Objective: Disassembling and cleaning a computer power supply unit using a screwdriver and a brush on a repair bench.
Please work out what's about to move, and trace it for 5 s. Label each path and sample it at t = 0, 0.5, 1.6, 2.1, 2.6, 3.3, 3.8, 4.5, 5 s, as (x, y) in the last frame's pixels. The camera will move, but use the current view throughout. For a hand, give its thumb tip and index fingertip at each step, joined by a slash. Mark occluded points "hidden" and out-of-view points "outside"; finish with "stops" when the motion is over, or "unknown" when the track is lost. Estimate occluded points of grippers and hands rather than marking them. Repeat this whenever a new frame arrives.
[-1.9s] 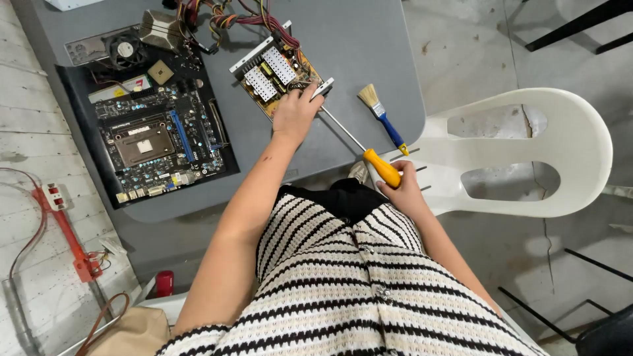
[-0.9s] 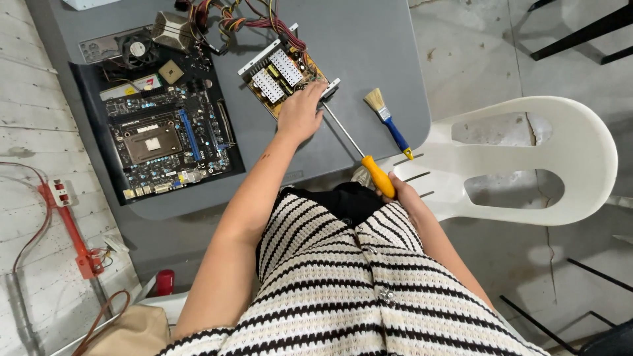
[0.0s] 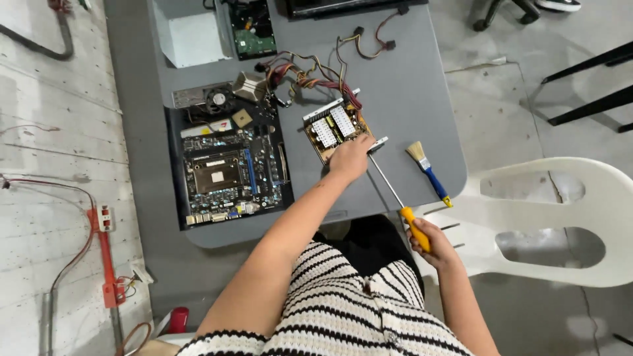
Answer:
yellow-handled screwdriver: (405, 212) (458, 171) (451, 94) (422, 108) (383, 131) stops
power supply unit with cables: (341, 131) (343, 140) (352, 152) (361, 146) (350, 152) (347, 160) (352, 166) stops
left hand: (362, 152)/(372, 145) (364, 173)/(368, 162) (360, 126)/(357, 134) (364, 128)/(369, 112) (349, 126)/(355, 117) (360, 129)/(347, 132) (353, 133)/(346, 139) (353, 136)/(349, 139) (352, 139)/(347, 140)
right hand: (414, 220)/(408, 221) (464, 194)/(467, 187) (374, 143)/(367, 128) (420, 118)/(416, 105) (388, 140)/(381, 134) (354, 146)/(360, 140) (356, 149)/(360, 151) stops

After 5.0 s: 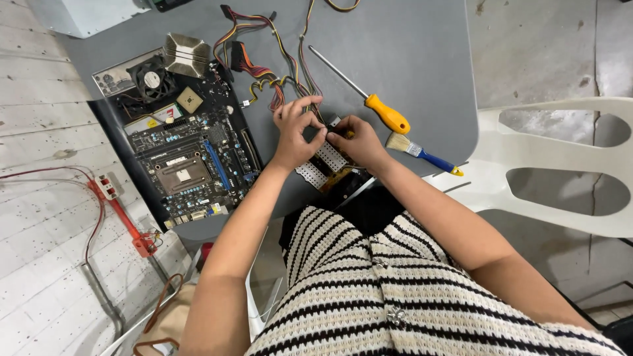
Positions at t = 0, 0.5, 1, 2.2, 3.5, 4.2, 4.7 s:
left hand: (326, 128)/(320, 131) (324, 129)/(318, 131) (323, 130)/(316, 132) (323, 127)/(320, 127) (321, 119)/(321, 116) (314, 120)/(324, 116) (311, 121)/(320, 120)

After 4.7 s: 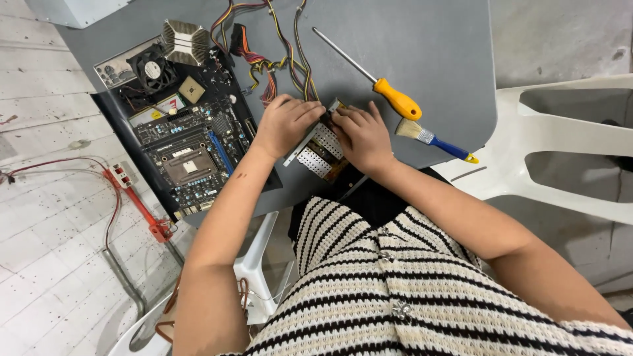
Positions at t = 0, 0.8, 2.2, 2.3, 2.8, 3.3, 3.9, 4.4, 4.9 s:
power supply unit with cables: (327, 150) (329, 151) (339, 140) (340, 138) (338, 118) (335, 120) (347, 113) (349, 137) (344, 133)
gray metal power supply cover: (84, 11) (84, 11) hidden hidden hidden hidden hidden outside (73, 101)
left hand: (313, 112)/(323, 110) (318, 108)/(320, 110) (335, 129)/(325, 117) (334, 129)/(325, 115) (346, 104)/(338, 89) (282, 156)/(274, 136) (197, 135)/(186, 124) (87, 6)/(79, 12) (75, 151)/(31, 137)
right hand: (335, 127)/(333, 116) (350, 136)/(327, 118) (358, 130)/(336, 128) (361, 128)/(338, 125) (367, 106)/(345, 90) (366, 104)/(344, 85) (357, 110)/(345, 85) (356, 116)/(348, 97) (286, 93)/(220, 118)

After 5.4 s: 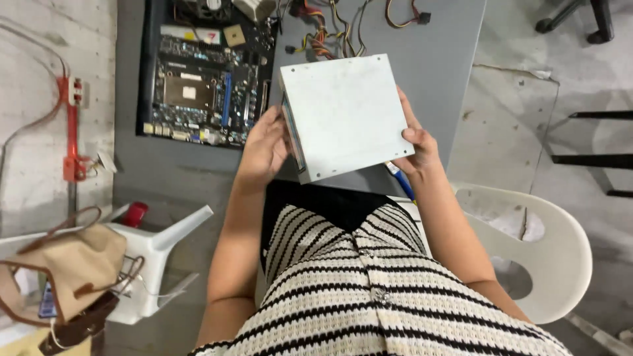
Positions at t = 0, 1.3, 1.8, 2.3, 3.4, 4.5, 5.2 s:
power supply unit with cables: (333, 136) (333, 136) (333, 136) (333, 136) (333, 136) (330, 122) (337, 119)
gray metal power supply cover: (345, 117) (336, 115) (335, 120) (334, 117) (337, 101) (332, 118) (335, 117)
left hand: (283, 127)/(280, 104) (312, 102)/(296, 95) (306, 108)/(295, 101) (309, 104)/(298, 100) (328, 95)/(318, 67) (309, 97)/(300, 83) (299, 138)/(284, 127)
right hand: (404, 133)/(386, 81) (364, 105)/(365, 102) (363, 112)/(366, 105) (358, 106)/(362, 107) (343, 106)/(357, 78) (353, 109)/(376, 93) (355, 118)/(369, 98)

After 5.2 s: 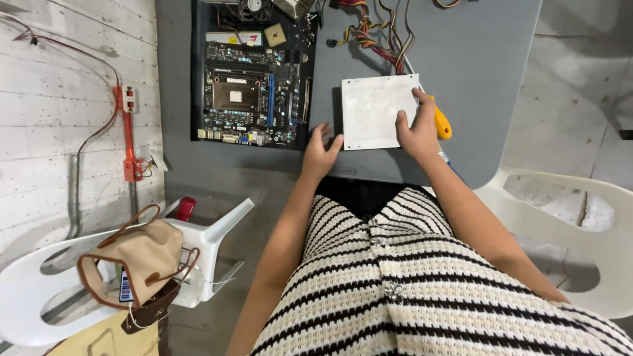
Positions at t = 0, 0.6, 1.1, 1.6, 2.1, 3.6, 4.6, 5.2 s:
power supply unit with cables: (380, 113) (377, 110) (378, 111) (379, 111) (378, 110) (386, 100) stops
gray metal power supply cover: (381, 113) (379, 108) (378, 110) (380, 110) (380, 108) (390, 101) stops
finned metal heatsink: (295, 6) (295, 6) (295, 6) (295, 6) (295, 6) outside outside outside
left hand: (343, 136)/(326, 125) (389, 133)/(388, 128) (346, 149)/(345, 144) (321, 164)/(317, 148) (321, 118)/(317, 105) (310, 15)/outside (307, 19)/(310, 17) (299, 19)/(306, 13)
right hand: (401, 112)/(416, 90) (405, 139)/(421, 111) (406, 143)/(418, 120) (407, 139)/(420, 125) (407, 133)/(418, 122) (383, 99)/(403, 76) stops

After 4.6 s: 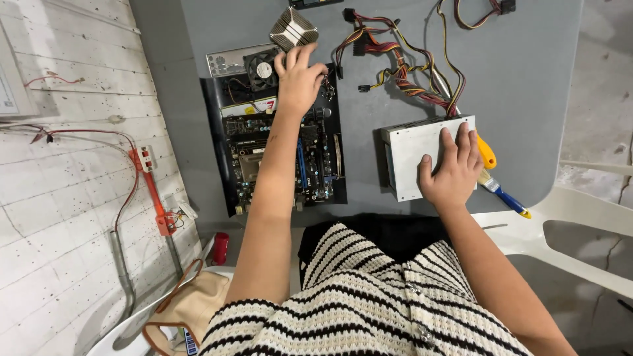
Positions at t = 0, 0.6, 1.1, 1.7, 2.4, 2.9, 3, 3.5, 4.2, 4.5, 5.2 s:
finned metal heatsink: (294, 31) (299, 46) stops
left hand: (322, 77)/(325, 74) (313, 78)/(320, 71) (293, 97)/(298, 90) (319, 112)/(316, 105) (317, 113)/(318, 120) (353, 123)/(349, 123) (350, 122)/(349, 116) (315, 94)/(315, 89) (309, 94)/(314, 89) (308, 99)/(312, 90) (315, 96)/(313, 96)

